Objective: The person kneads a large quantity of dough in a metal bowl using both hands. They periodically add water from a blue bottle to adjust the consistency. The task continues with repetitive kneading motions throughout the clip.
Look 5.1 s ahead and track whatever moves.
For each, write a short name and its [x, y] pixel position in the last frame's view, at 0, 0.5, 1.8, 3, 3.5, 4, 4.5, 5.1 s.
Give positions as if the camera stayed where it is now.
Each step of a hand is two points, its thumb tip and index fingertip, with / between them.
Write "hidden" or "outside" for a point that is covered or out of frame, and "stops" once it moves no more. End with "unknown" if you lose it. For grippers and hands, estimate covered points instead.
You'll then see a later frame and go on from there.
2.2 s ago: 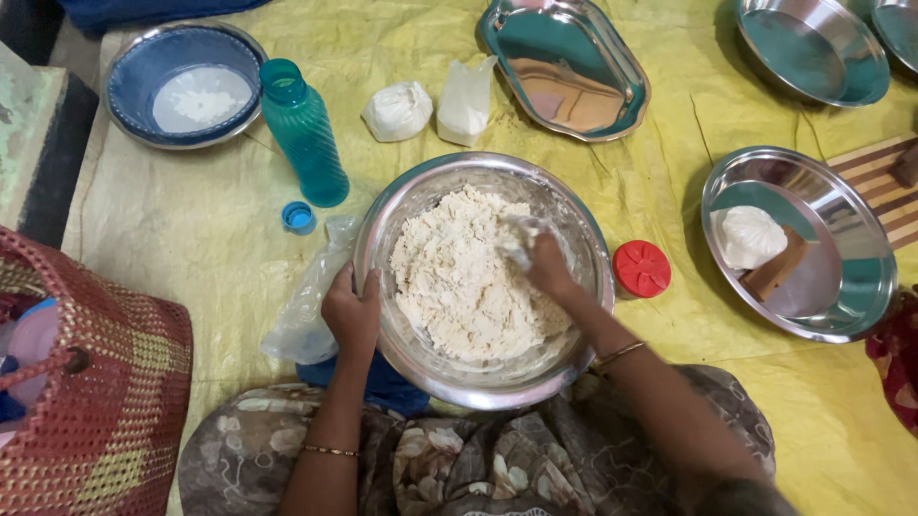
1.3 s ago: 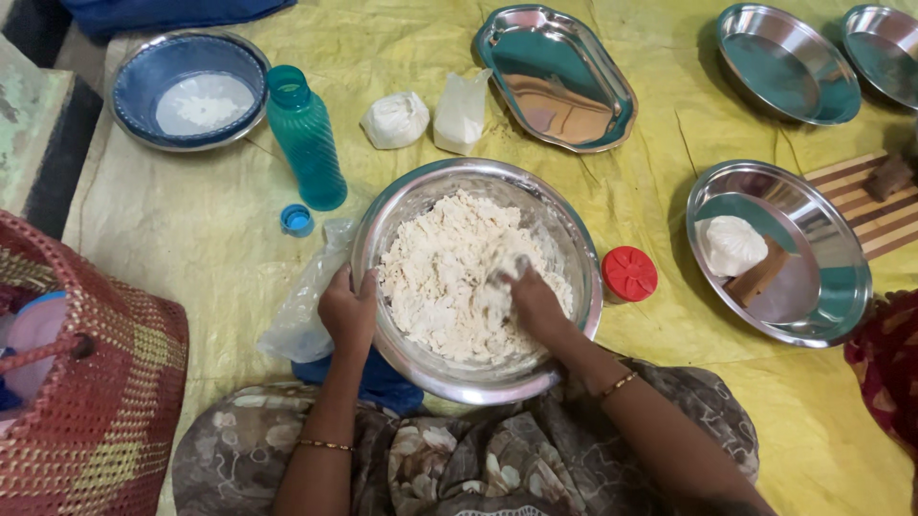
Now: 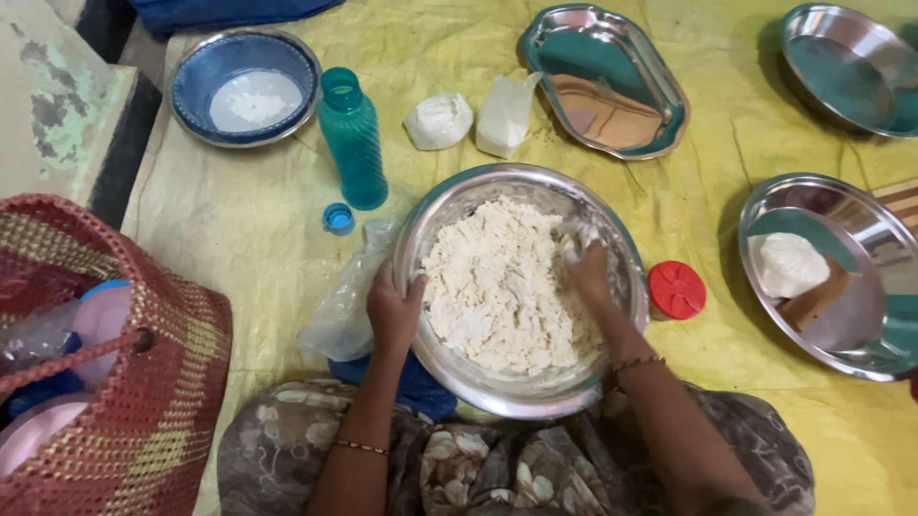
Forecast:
crumbly flour dough: [505, 287] [514, 296] [521, 303] [522, 298] [531, 293] [523, 294] stops
left hand: [423, 278]/[396, 260] [411, 271]/[400, 257] [419, 270]/[400, 255] [420, 272]/[395, 257] [417, 269]/[395, 256] [422, 271]/[396, 256] [439, 273]/[409, 243] [486, 297]/[464, 247]
right hand: [567, 248]/[583, 235] [434, 270]/[459, 255] [451, 265]/[465, 247] [506, 250]/[522, 230] [451, 310]/[431, 275] [544, 343]/[489, 329] [549, 280]/[522, 252] [564, 266]/[563, 249]

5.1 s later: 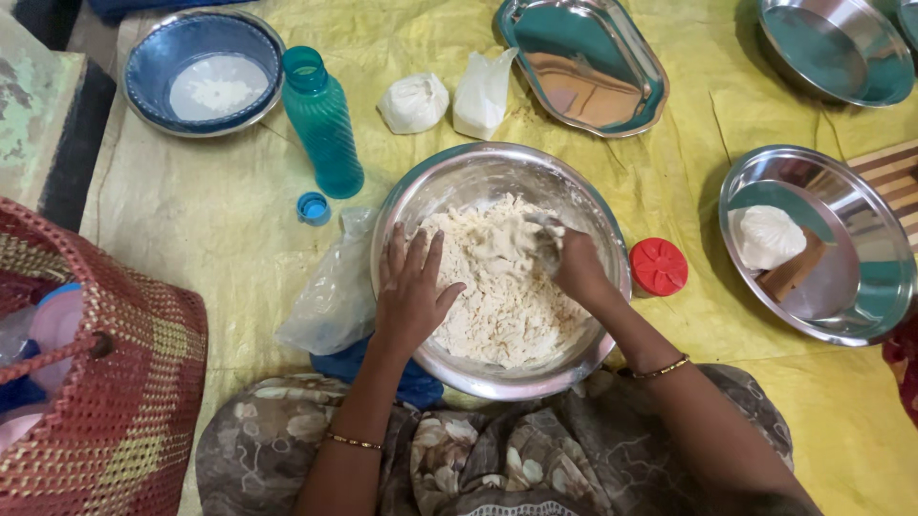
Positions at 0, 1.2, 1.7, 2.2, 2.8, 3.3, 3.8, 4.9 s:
crumbly flour dough: [499, 281] [495, 271] [491, 271] [482, 268] stops
left hand: [462, 286]/[436, 234] [397, 252]/[368, 232] [401, 266]/[366, 246] stops
right hand: [540, 250]/[539, 233] [520, 245]/[530, 219] [526, 256]/[553, 219] [521, 346]/[535, 277] [521, 251]/[547, 231] [561, 241]/[574, 225] [536, 271]/[561, 268] [530, 230]/[533, 207]

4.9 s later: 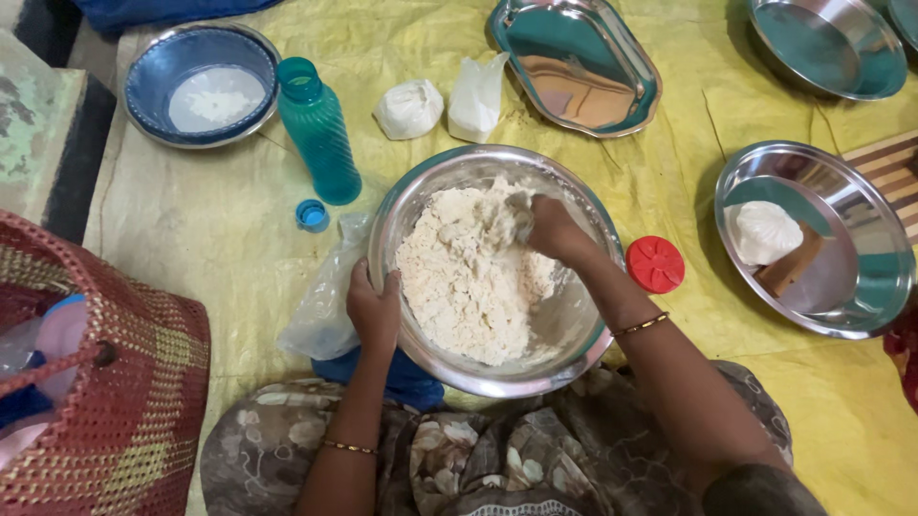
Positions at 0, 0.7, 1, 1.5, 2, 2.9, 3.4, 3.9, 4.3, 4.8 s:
crumbly flour dough: [473, 269] [476, 270] [485, 265] [489, 266] [490, 273] [493, 267] [493, 275] stops
right hand: [522, 235]/[525, 213] [432, 212]/[458, 220] [421, 281]/[409, 256] [518, 345]/[495, 321] [501, 227]/[511, 203] [487, 364]/[468, 324] [514, 302]/[508, 255] [443, 236]/[466, 189] [419, 290]/[418, 246] [507, 325]/[463, 319]

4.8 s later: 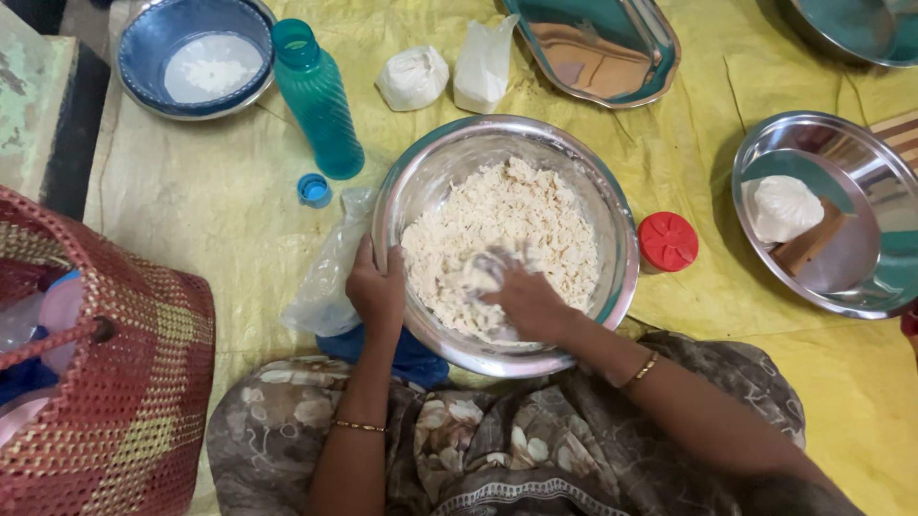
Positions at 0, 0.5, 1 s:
right hand: [511, 301]/[466, 294] [512, 263]/[484, 234] [489, 252]/[494, 189]

